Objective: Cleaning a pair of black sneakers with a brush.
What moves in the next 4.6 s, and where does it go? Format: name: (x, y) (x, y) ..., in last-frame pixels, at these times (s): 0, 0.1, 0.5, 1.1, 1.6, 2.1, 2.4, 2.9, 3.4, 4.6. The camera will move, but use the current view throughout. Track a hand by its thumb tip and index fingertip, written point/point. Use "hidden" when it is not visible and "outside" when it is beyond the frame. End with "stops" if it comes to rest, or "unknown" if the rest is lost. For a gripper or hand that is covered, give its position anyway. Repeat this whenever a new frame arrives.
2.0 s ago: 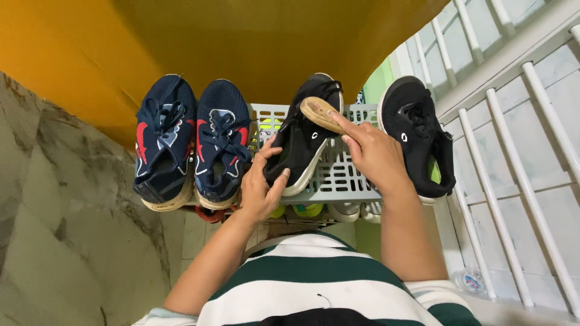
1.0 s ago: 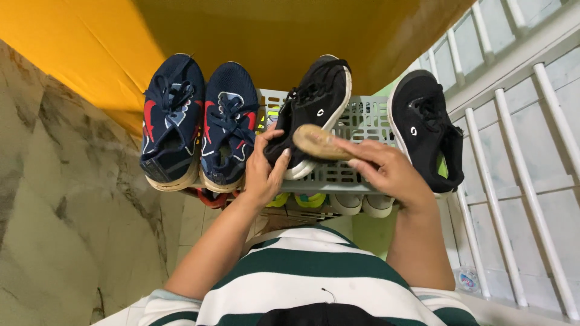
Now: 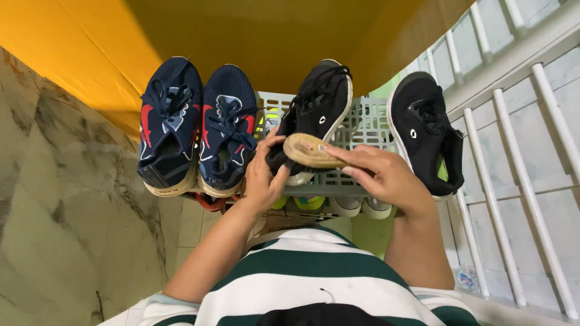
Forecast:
black sneaker with white sole: (314, 116) (312, 115) (312, 125) (316, 116) (312, 126) (314, 125) (318, 124) (307, 127) (304, 130) (310, 129)
wooden shoe brush: (314, 152) (319, 137) (346, 101) (308, 161) (337, 111) (351, 123) (353, 147) (312, 121) (314, 119) (320, 124)
left hand: (286, 163)/(281, 139) (289, 159)/(281, 138) (293, 162)/(286, 140) (282, 167)/(283, 140) (294, 165)/(285, 142) (301, 174)/(284, 133) (284, 179)/(298, 139) (280, 176)/(305, 163) (294, 192)/(284, 148) (298, 178)/(270, 138)
right hand: (346, 174)/(330, 149) (348, 163)/(335, 135) (366, 127)/(355, 102) (343, 182)/(324, 157) (358, 136)/(348, 111) (376, 149)/(363, 121) (382, 171)/(366, 143) (335, 152)/(328, 125) (333, 148)/(329, 121) (334, 152)/(334, 123)

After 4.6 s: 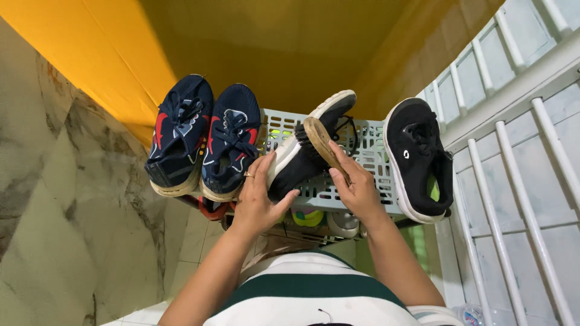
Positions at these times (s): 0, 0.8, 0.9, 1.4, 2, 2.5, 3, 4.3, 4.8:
black sneaker with white sole: (309, 147) (310, 144) (310, 145) (310, 146) (312, 149) (312, 145) (322, 140) (310, 119) (313, 116)
wooden shoe brush: (320, 142) (304, 140) (317, 127) (340, 105) (316, 123) (345, 110) (343, 111) (355, 97) (307, 137)
left hand: (295, 193)/(270, 152) (294, 190)/(267, 151) (295, 191)/(269, 152) (296, 194)/(269, 152) (298, 194)/(271, 154) (285, 179)/(275, 154) (287, 165)/(284, 152) (278, 143)/(283, 122) (278, 145)/(283, 124)
right hand: (332, 170)/(333, 142) (323, 168)/(315, 143) (332, 157)/(326, 131) (350, 140)/(353, 109) (331, 153)/(325, 125) (351, 140)/(360, 111) (350, 144)/(358, 115) (363, 128)/(366, 99) (327, 164)/(319, 137)

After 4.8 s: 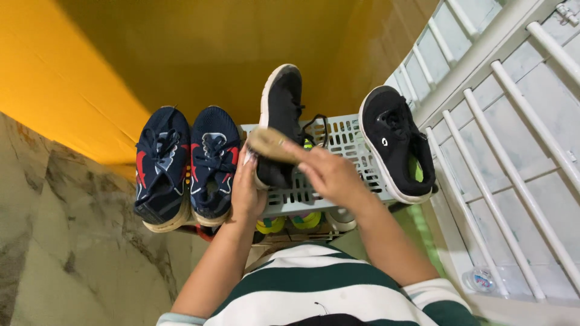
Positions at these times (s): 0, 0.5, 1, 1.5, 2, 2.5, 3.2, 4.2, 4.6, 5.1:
black sneaker with white sole: (280, 123) (276, 127) (278, 120) (280, 128) (285, 122) (285, 132) (256, 102) (276, 114) (270, 124) (272, 129)
wooden shoe brush: (275, 147) (312, 104) (271, 144) (303, 98) (269, 142) (290, 97) (271, 167) (282, 156) (314, 113) (280, 145)
left hand: (251, 159)/(253, 137) (250, 158)/(251, 136) (250, 157)/(251, 134) (254, 158)/(253, 135) (259, 160)/(259, 142) (260, 158)/(260, 134) (229, 141)/(228, 118) (236, 159)/(260, 142) (237, 169)/(254, 150) (258, 179)/(244, 143)
right hand: (301, 168)/(285, 144) (328, 129)/(323, 103) (299, 165)/(283, 142) (321, 124)/(313, 97) (299, 162)/(280, 138) (313, 121)/(301, 95) (305, 176)/(279, 166) (310, 172)/(292, 158) (334, 143)/(326, 115) (309, 171)/(292, 148)

